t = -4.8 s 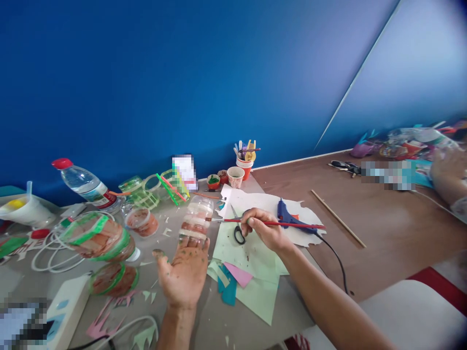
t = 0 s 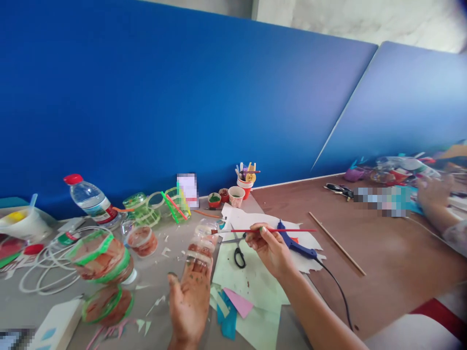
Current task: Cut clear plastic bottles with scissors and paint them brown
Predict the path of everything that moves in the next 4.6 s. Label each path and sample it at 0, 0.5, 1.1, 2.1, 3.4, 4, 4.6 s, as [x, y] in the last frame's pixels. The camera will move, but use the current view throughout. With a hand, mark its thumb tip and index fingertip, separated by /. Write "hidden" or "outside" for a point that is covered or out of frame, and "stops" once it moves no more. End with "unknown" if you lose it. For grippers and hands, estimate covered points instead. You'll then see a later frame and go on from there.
red paintbrush: [263, 230] [262, 234] [263, 236] [263, 237] [266, 236] [262, 240] [260, 241]
left hand: [168, 270]/[192, 248] [178, 272]/[196, 246] [163, 273]/[188, 247] [162, 267]/[183, 242] [177, 277]/[190, 256] [183, 278]/[196, 254] [158, 271]/[185, 246]
right hand: [261, 227]/[253, 230] [257, 230]/[250, 233] [254, 233]/[248, 236] [254, 236]/[247, 236] [257, 233]/[251, 236] [254, 237]/[247, 238] [250, 240]/[243, 241]

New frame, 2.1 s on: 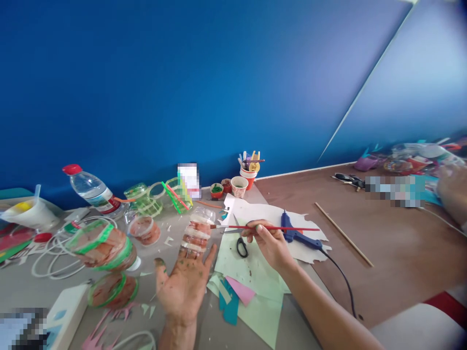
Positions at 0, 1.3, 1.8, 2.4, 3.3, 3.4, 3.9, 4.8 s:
red paintbrush: [266, 227] [269, 226] [265, 230] [262, 232] [266, 253] [268, 249] [264, 247] [261, 242]
left hand: [163, 256]/[184, 232] [178, 265]/[192, 245] [184, 267]/[197, 244] [159, 260]/[185, 236] [159, 258]/[185, 233] [160, 256]/[185, 232] [159, 255]/[185, 228] [157, 256]/[180, 229]
right hand: [256, 226]/[249, 227] [259, 224]/[253, 226] [256, 228]/[248, 229] [252, 231]/[245, 231] [249, 252]/[237, 252] [250, 249]/[239, 251] [250, 247]/[239, 248] [251, 245]/[241, 246]

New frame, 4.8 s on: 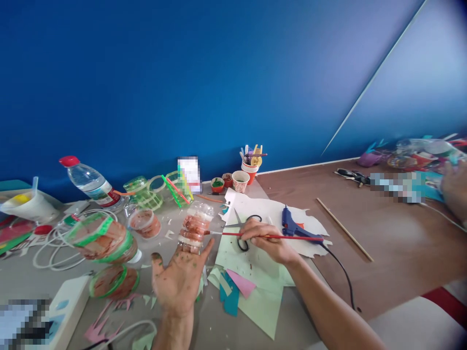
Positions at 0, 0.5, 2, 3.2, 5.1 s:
cut clear plastic bottle with tape bands: [196, 228] [197, 228] [202, 231] hidden [205, 235]
red paintbrush: [263, 236] [268, 233] [269, 236] [270, 234] [276, 229]
left hand: [158, 249]/[181, 223] [158, 249]/[183, 223] [180, 259]/[196, 232] unknown
right hand: [253, 240]/[243, 241] [256, 237]/[247, 238] [256, 238]/[246, 240] [258, 237]/[249, 240] [266, 232]/[259, 235]

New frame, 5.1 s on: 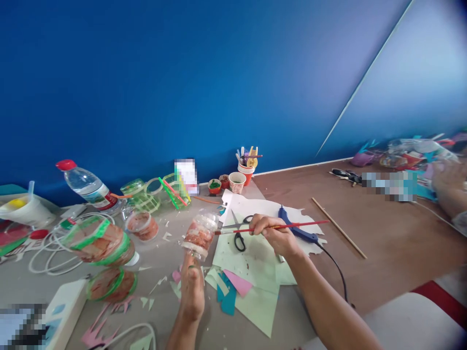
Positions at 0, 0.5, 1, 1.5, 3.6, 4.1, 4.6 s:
cut clear plastic bottle with tape bands: [201, 235] [202, 237] [197, 236] [191, 235] hidden [203, 238] hidden
red paintbrush: [270, 227] [268, 231] [266, 232] [265, 227] hidden [228, 161] [276, 186]

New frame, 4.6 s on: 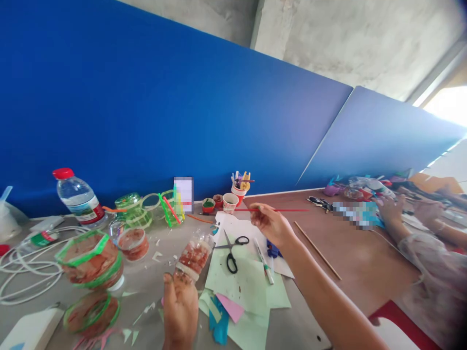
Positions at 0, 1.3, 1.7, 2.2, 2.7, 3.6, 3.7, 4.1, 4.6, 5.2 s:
red paintbrush: [271, 210] [259, 258] [257, 258] [258, 259] [258, 258] [258, 257] [259, 258] stops
right hand: [258, 206]/[252, 206] [246, 255]/[239, 256] [245, 255]/[237, 258] [245, 256]/[236, 262] [245, 256]/[237, 260] [248, 257]/[241, 258] [248, 256]/[241, 257] [253, 254]/[247, 255] stops

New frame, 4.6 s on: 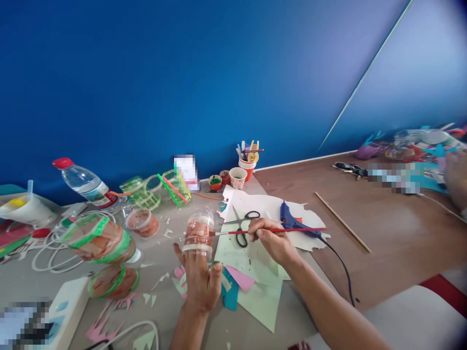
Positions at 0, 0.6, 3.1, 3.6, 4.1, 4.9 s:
cut clear plastic bottle with tape bands: [199, 232] [200, 234] hidden [212, 234] [213, 235] [215, 238]
red paintbrush: [268, 231] [268, 231] [280, 224] [277, 227] [285, 224] [279, 221]
right hand: [257, 231]/[250, 234] [256, 232]/[251, 235] [266, 224]/[261, 227] [264, 227]/[258, 230] [268, 226]/[263, 230] [269, 214]/[257, 210]

